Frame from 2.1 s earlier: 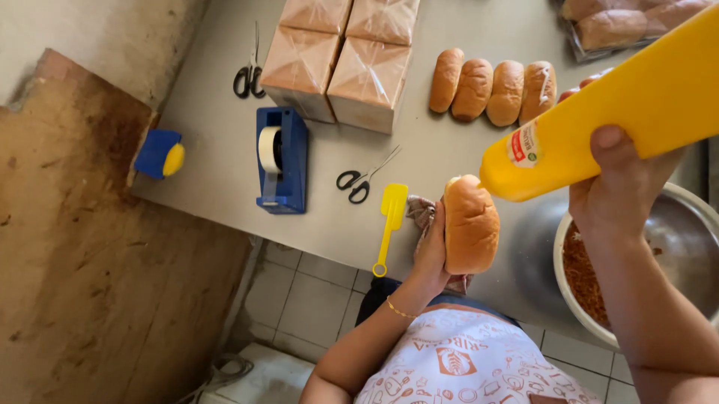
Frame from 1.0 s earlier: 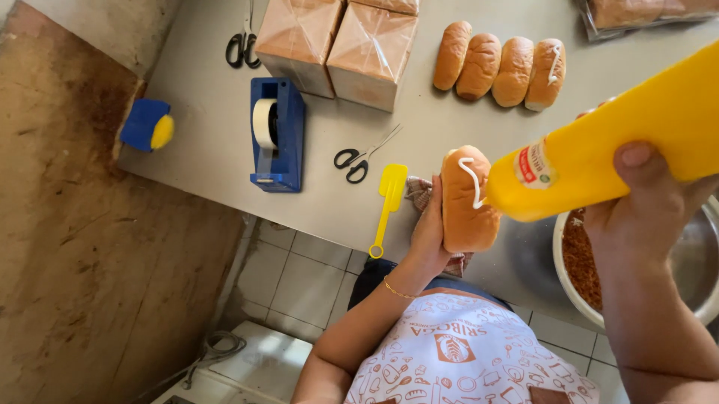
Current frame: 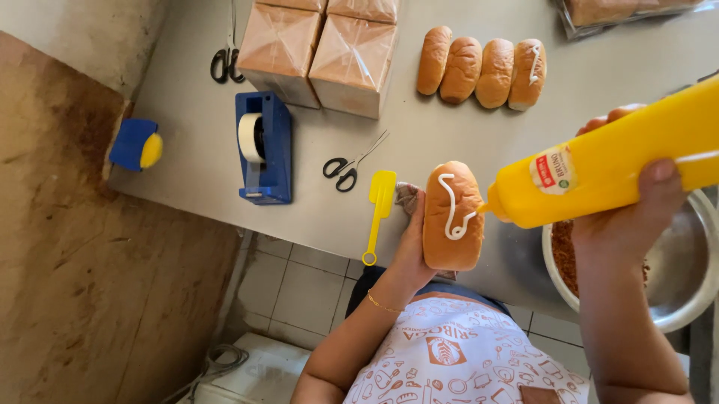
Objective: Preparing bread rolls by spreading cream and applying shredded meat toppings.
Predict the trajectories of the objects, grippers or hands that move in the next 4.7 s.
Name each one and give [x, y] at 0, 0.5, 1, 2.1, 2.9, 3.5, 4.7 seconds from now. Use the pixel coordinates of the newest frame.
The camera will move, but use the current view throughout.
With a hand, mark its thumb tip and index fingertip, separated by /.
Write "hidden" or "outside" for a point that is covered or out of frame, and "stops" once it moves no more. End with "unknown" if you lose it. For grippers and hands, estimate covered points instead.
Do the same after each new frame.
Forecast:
oblong bread roll: [453, 217] [384, 229] [341, 223] [210, 289] [219, 349] [332, 248] [395, 258]
yellow squeeze bottle: [612, 163] [541, 154] [443, 107] [448, 90] stops
checkered cloth: [410, 202] [410, 202] [410, 202] [325, 300] hidden hidden hidden
yellow plastic spatula: [379, 211] [379, 211] [379, 211] [379, 211] [379, 211] [406, 215] [444, 258]
left hand: [420, 196]/[455, 195] [352, 199]/[393, 193] [305, 210]/[345, 199] [170, 300]/[195, 264] [178, 366]/[204, 329] [292, 237]/[328, 224] [362, 245]/[382, 211]
right hand: [665, 164]/[636, 121] [543, 145]/[534, 139] [451, 111]/[423, 111] [342, 276]/[336, 277] [298, 296]/[290, 284] [431, 249]/[436, 233] [501, 231]/[457, 230]

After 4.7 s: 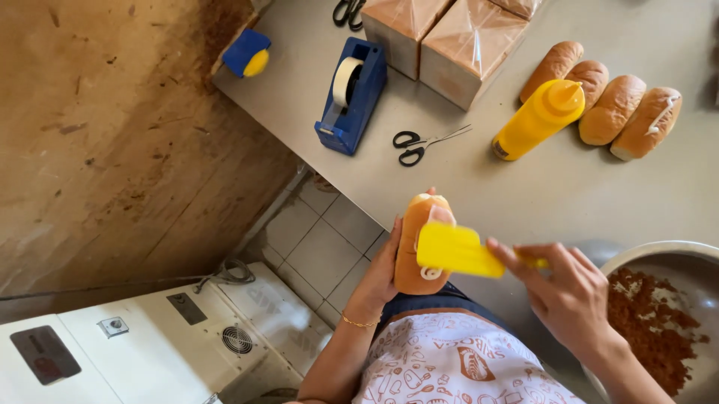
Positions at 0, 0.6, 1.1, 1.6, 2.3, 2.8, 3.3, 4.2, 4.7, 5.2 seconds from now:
oblong bread roll: [424, 245] [421, 246] [425, 228] [421, 231] [409, 240] [405, 235] [411, 239] [412, 218] [410, 225] [411, 229]
yellow plastic spatula: [477, 255] [493, 233] [472, 257] [466, 273] [463, 249] [467, 276] [485, 227] [472, 251] [505, 214] [517, 214]
left hand: [401, 218]/[431, 199] [398, 218]/[429, 200] [395, 207]/[428, 207] [389, 214]/[419, 205] [382, 216]/[407, 188] [382, 214]/[411, 204] [390, 210]/[417, 191] [390, 199]/[414, 195] [392, 198]/[423, 203] [397, 199]/[427, 204]
right hand: [535, 270]/[495, 246] [526, 254]/[500, 231] [511, 272]/[480, 254] [509, 279]/[473, 261] [511, 256]/[468, 238] [510, 272]/[471, 253] [513, 250]/[487, 226] [508, 253]/[481, 241] [530, 211]/[509, 202] [544, 205]/[523, 200]

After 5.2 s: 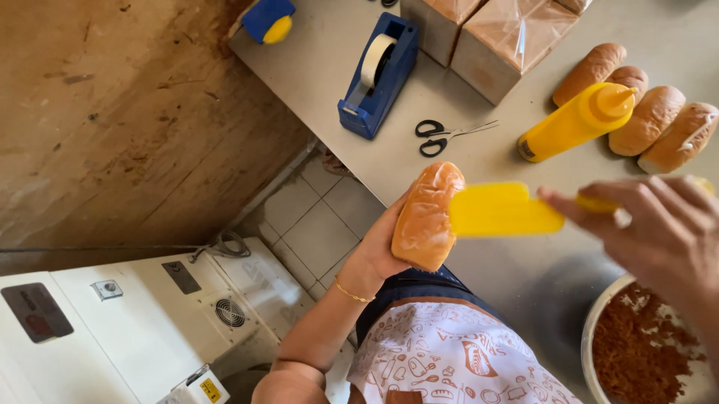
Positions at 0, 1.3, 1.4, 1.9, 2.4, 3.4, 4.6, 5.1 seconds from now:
oblong bread roll: [428, 217] [426, 244] [422, 244] [419, 225] [424, 213] [424, 210] [354, 220] [364, 213]
yellow plastic spatula: [541, 210] [522, 236] [545, 230] [491, 233] [464, 224] [460, 245] [515, 173] [485, 168]
left hand: [417, 185]/[447, 192] [422, 210]/[450, 216] [418, 206]/[445, 212] [405, 196]/[434, 197] [406, 189]/[430, 191] [414, 190]/[437, 183] [347, 188]/[387, 174] [356, 186]/[393, 175]
right hand: [573, 202]/[552, 195] [538, 233]/[520, 226] [576, 234]/[546, 223] [528, 257]/[497, 230] [507, 244]/[484, 222] [495, 249]/[477, 233] [513, 216]/[509, 201] [468, 231]/[471, 209]

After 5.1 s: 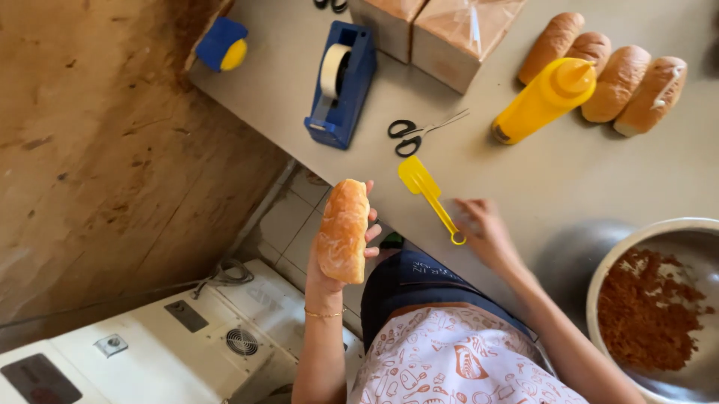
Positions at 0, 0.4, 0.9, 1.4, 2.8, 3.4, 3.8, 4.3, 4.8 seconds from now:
oblong bread roll: [344, 231] [387, 227] [405, 237] [386, 227] [482, 235] stops
steel bowl of shredded meat: [667, 309] [667, 309] [561, 262] [508, 217] stops
left hand: [330, 206]/[368, 186] [389, 213]/[415, 191] [409, 221]/[429, 201] [377, 205]/[405, 192] [462, 208]/[477, 210] [466, 206]/[479, 208] [468, 210]/[480, 212] [468, 210]/[481, 210] [463, 206]/[480, 206]

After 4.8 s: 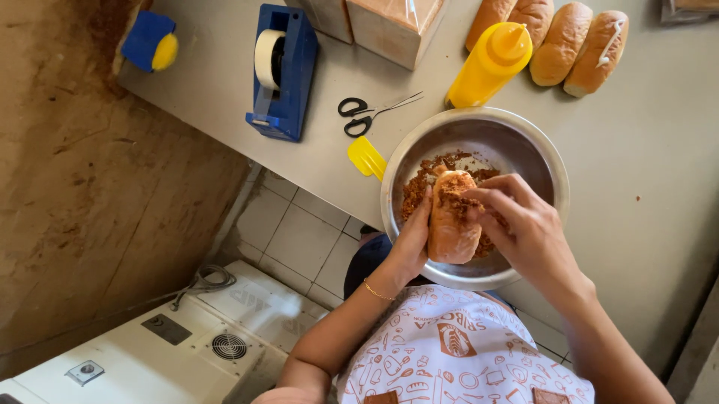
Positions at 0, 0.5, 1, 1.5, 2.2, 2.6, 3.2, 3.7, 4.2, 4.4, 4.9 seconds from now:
oblong bread roll: [454, 217] [452, 215] [454, 220] [442, 217] [442, 206] [446, 204] stops
left hand: [430, 191]/[450, 188] [426, 190]/[445, 186] [431, 193]/[448, 190] [419, 188]/[436, 187] [417, 180]/[436, 181] stops
right hand: [480, 215]/[473, 200] [459, 215]/[452, 208] [441, 217]/[467, 169] [485, 176]/[495, 157] [479, 218]/[479, 202] [481, 211]/[459, 190] [465, 212]/[461, 208] [459, 210]/[453, 206] [468, 213]/[467, 204] [470, 213]/[462, 209] [450, 215]/[478, 177]

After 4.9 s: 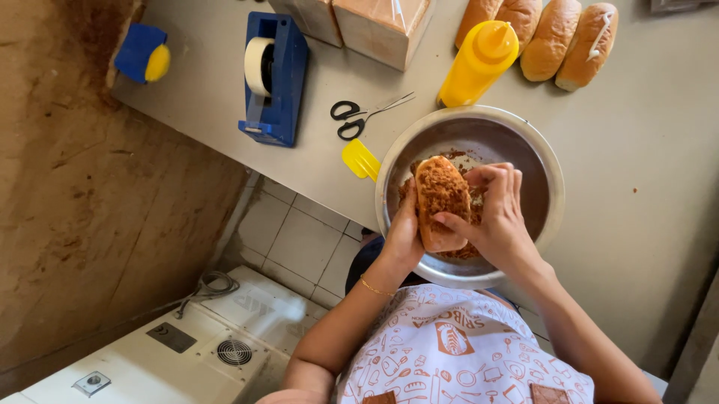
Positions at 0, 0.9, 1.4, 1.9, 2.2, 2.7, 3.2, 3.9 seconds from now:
right hand: [443, 218]/[470, 179] [473, 198]/[479, 186] [471, 223]/[468, 211] [464, 209]/[458, 205] [461, 218]/[446, 209] [444, 216]/[435, 209] [470, 207]/[464, 197] [467, 213]/[461, 209]

